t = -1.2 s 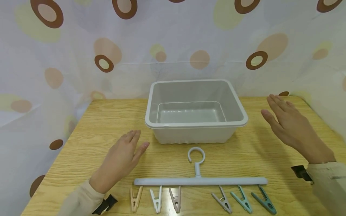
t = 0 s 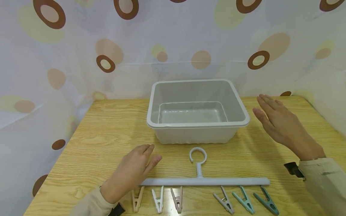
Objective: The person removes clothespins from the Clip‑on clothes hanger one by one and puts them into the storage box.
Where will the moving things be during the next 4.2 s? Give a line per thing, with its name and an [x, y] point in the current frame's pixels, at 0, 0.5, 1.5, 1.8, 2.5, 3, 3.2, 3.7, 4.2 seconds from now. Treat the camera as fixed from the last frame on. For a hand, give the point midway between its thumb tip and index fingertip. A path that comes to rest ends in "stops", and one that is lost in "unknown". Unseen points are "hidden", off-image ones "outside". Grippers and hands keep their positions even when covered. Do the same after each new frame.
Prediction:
left hand: [161, 150] [170, 155] [184, 170] [190, 176] [193, 179] [194, 178] [192, 176] [192, 177] [189, 179]

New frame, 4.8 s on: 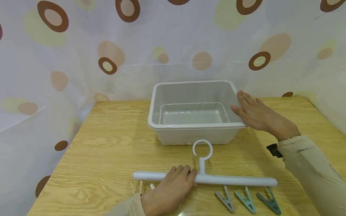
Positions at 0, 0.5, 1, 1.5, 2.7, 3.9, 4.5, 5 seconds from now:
white clip-on clothes hanger: [203, 178] [201, 173] [198, 161] [194, 148] [197, 123] [200, 119] [197, 120] [195, 121]
dark teal clothespin: [271, 203] [274, 205] [276, 192] [277, 174] [280, 142] [285, 135] [286, 141] [290, 128]
light turquoise clothespin: [248, 203] [245, 202] [245, 186] [246, 171] [250, 143] [255, 138] [256, 142] [256, 142]
left hand: [198, 176] [191, 168] [193, 153] [189, 142] [193, 120] [195, 116] [193, 117] [191, 121]

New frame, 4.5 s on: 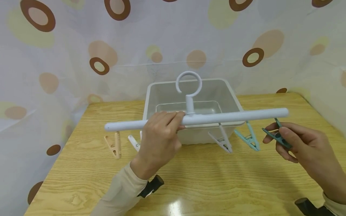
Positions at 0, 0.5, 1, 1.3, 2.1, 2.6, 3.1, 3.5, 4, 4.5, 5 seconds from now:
white clip-on clothes hanger: [191, 119] [190, 121] [187, 119] [186, 119] [186, 122] [186, 124] [186, 124] [187, 127] stops
dark teal clothespin: [280, 137] [283, 125] [279, 129] [280, 131] [292, 114] [279, 102] [264, 89] [249, 84] [237, 84] [230, 86] [223, 88]
light turquoise clothespin: [251, 140] [251, 140] [246, 140] [244, 138] [242, 143] [240, 145] [240, 145] [240, 148] stops
left hand: [187, 117] [185, 121] [182, 120] [181, 119] [181, 122] [182, 124] [183, 123] [182, 126] stops
right hand: [276, 129] [277, 125] [271, 128] [274, 131] [288, 113] [280, 103] [264, 97] [252, 93] [241, 92] [235, 93] [229, 95]

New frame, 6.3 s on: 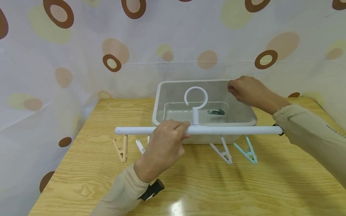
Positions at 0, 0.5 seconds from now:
right hand: [231, 92] [238, 90]

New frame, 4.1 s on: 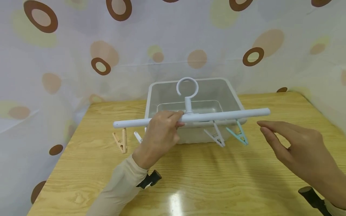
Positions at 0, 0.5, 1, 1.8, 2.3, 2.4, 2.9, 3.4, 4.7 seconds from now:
light turquoise clothespin: [241, 136] [243, 136] [242, 136] [251, 134] [258, 133] [258, 135] [257, 138] [258, 142] [259, 122]
right hand: [262, 127] [250, 132] [242, 137] [249, 138] [259, 136] [259, 137] [258, 142] [260, 148] [264, 127]

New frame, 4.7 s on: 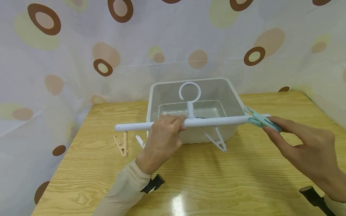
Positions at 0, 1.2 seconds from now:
light turquoise clothespin: [262, 120] [257, 104]
right hand: [267, 125] [261, 107]

